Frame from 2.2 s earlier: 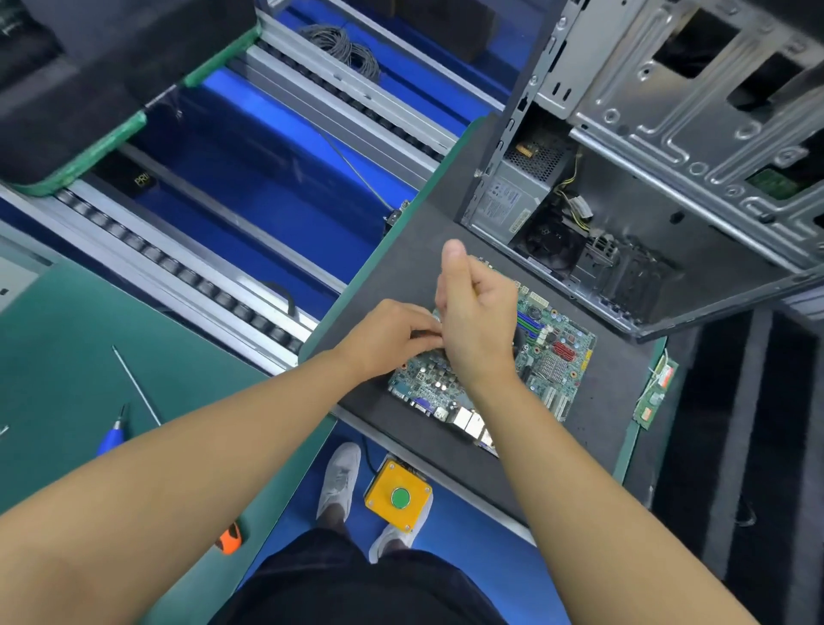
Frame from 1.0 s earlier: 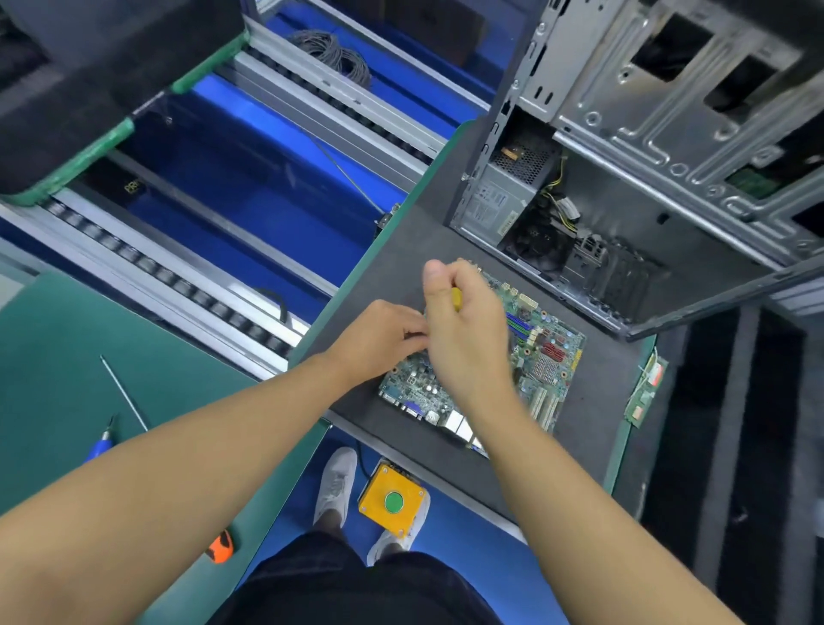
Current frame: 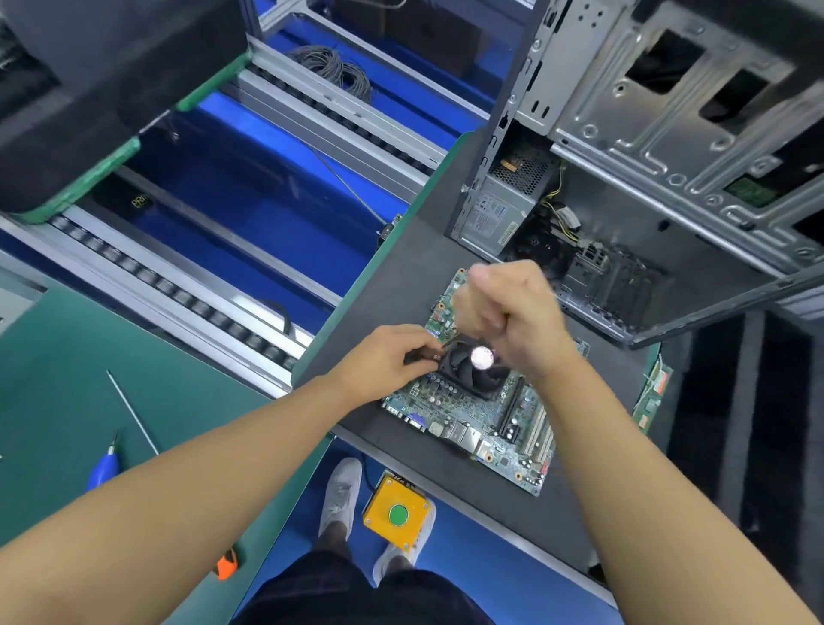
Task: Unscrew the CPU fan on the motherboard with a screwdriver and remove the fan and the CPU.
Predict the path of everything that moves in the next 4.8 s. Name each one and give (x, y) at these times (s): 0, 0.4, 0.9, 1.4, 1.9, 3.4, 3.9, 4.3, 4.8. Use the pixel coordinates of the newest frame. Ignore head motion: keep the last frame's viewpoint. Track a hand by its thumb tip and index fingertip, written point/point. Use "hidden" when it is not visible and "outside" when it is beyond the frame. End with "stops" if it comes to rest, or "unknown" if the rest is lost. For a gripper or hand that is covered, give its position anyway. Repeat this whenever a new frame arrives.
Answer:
yellow and black screwdriver: (518, 380) (564, 406) (601, 426) (640, 447) (679, 468) hidden hidden hidden hidden
black CPU fan: (476, 363) (468, 360) (516, 333) (556, 344) (564, 360) (767, 489) outside outside (799, 520)
left hand: (434, 362)/(437, 353) (434, 370)/(434, 358) (434, 363)/(436, 345) (557, 322)/(543, 327) (555, 360)/(551, 324) (775, 479)/(746, 440) (746, 464)/(735, 437) (779, 568)/(766, 546) (748, 454)/(735, 428)
right hand: (462, 272)/(505, 320) (441, 405)/(482, 307) (493, 364)/(526, 312) (534, 372)/(565, 310) (660, 384)/(650, 378) (782, 490)/(800, 509) outside outside (818, 518)/outside

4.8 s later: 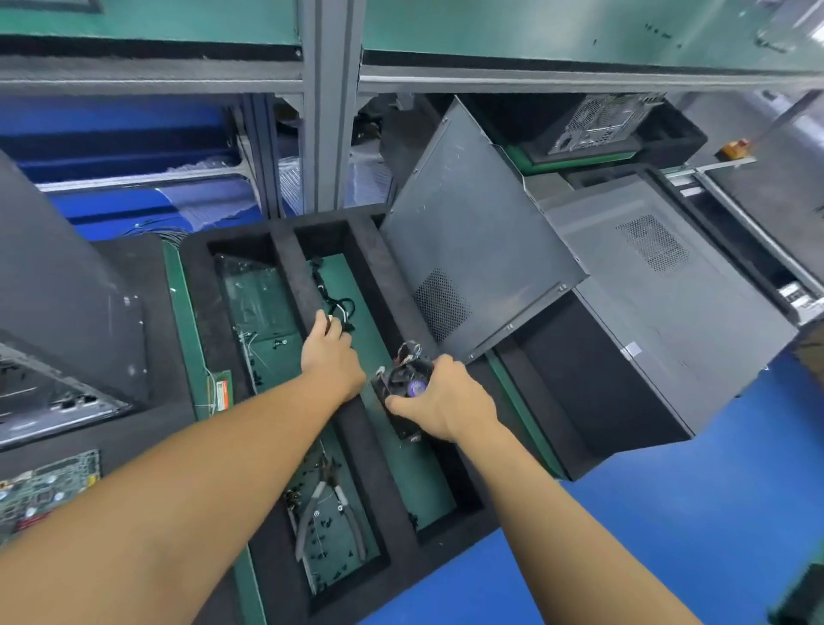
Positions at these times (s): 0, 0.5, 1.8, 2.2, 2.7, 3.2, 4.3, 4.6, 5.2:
yellow and black screwdriver: hidden hidden (276, 380) (123, 561) (101, 594) (93, 589) stops
left hand: (355, 365)/(346, 344) (356, 395)/(377, 366) (221, 383)/(250, 373) outside/(18, 551) outside outside outside outside outside
right hand: (387, 397)/(433, 375) (380, 395)/(430, 380) (263, 406)/(257, 388) (177, 592)/(133, 599) outside outside outside outside outside

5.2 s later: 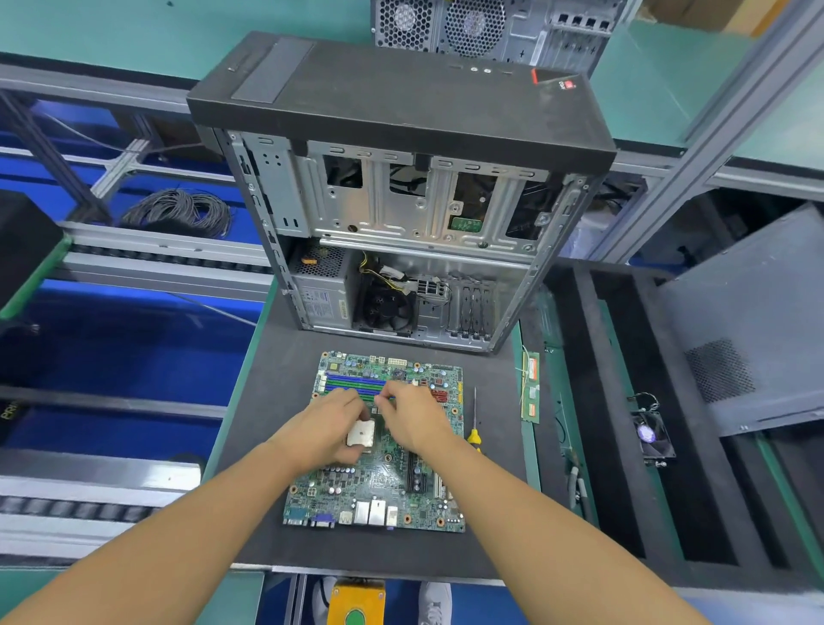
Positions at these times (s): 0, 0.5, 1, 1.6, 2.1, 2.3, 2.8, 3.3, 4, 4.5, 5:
square CPU chip: (360, 433) (372, 412) (467, 391) (553, 404) (549, 340) (537, 336) stops
left hand: (363, 445)/(367, 415) (363, 427)/(367, 409) (465, 387)/(460, 395) (557, 392)/(549, 408) (521, 383)/(520, 372) (523, 406)/(519, 380) (537, 403)/(526, 374) (440, 378)/(453, 379) (349, 445)/(348, 421) (354, 451)/(349, 422) (357, 454)/(361, 418)
right hand: (380, 393)/(383, 402) (381, 404)/(382, 408) (482, 391)/(472, 390) (553, 418)/(550, 385) (543, 351)/(553, 333) (534, 346)/(541, 327) (528, 343)/(536, 317) (497, 382)/(495, 376) (368, 412)/(365, 442) (371, 453)/(366, 463) (377, 461)/(384, 476)

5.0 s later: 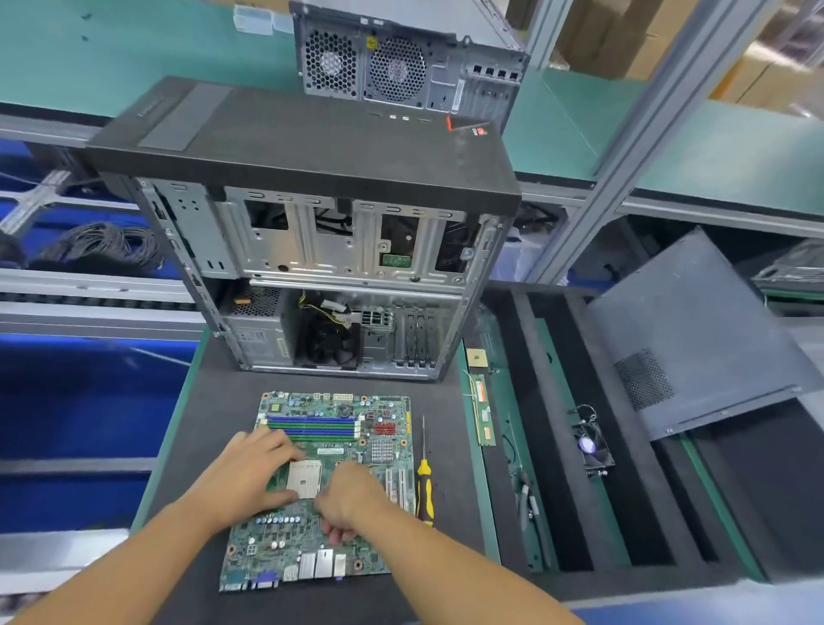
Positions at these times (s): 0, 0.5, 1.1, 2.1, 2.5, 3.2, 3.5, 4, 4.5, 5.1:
green motherboard: (324, 487) (324, 487) (328, 480) (328, 485) (322, 483) (397, 463) (492, 479) (572, 450) (594, 409) (664, 330)
left hand: (301, 500)/(306, 460) (246, 462)/(238, 438) (256, 444)/(252, 468) (245, 453)/(246, 456) (238, 461)/(242, 455) (317, 431)/(325, 422) (411, 440)/(417, 434) (495, 423)/(496, 415) (520, 383)/(522, 377) (549, 353)/(555, 346)
right hand: (324, 506)/(333, 521) (330, 495)/(328, 505) (410, 449)/(427, 448) (393, 454)/(411, 458) (390, 452)/(400, 464) (490, 441)/(485, 444) (577, 479)/(578, 481) (653, 423)/(644, 424) (677, 379)/(671, 382) (736, 289)/(732, 302)

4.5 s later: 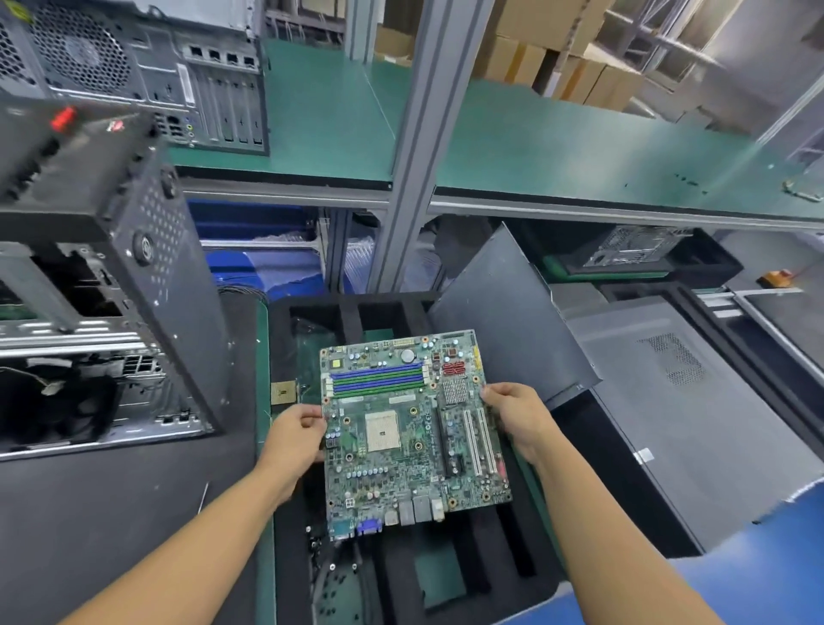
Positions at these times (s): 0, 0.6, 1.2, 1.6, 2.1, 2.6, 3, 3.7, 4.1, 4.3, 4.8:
yellow and black screwdriver: (203, 497) (203, 497) (203, 497) (203, 497) (203, 497) (203, 497) (203, 497) (203, 497) (203, 497) (203, 497) (191, 565)
green motherboard: (409, 432) (446, 342) (460, 323) (443, 335) (423, 349) (424, 353) (424, 355) (431, 351) stops
black cable bundle: (375, 379) (375, 379) (385, 365) (381, 363) (371, 349) (372, 347) (380, 363) hidden hidden hidden hidden
left hand: (318, 419)/(322, 410) (352, 377)/(360, 368) (399, 404)/(393, 400) (382, 422)/(379, 396) (383, 416)/(382, 389) (387, 385)/(388, 387) (368, 381)/(382, 382) (283, 449)/(299, 448) (108, 520)/(120, 511) (118, 544)/(122, 547) (126, 589)/(144, 597)
right hand: (478, 389)/(475, 392) (499, 292)/(494, 307) (500, 284)/(494, 291) (477, 290)/(472, 301) (450, 314)/(454, 314) (455, 315)/(458, 314) (465, 318)/(469, 319) (345, 387)/(329, 399) (269, 472)/(257, 486) (236, 516)/(233, 529) (160, 588)/(176, 598)

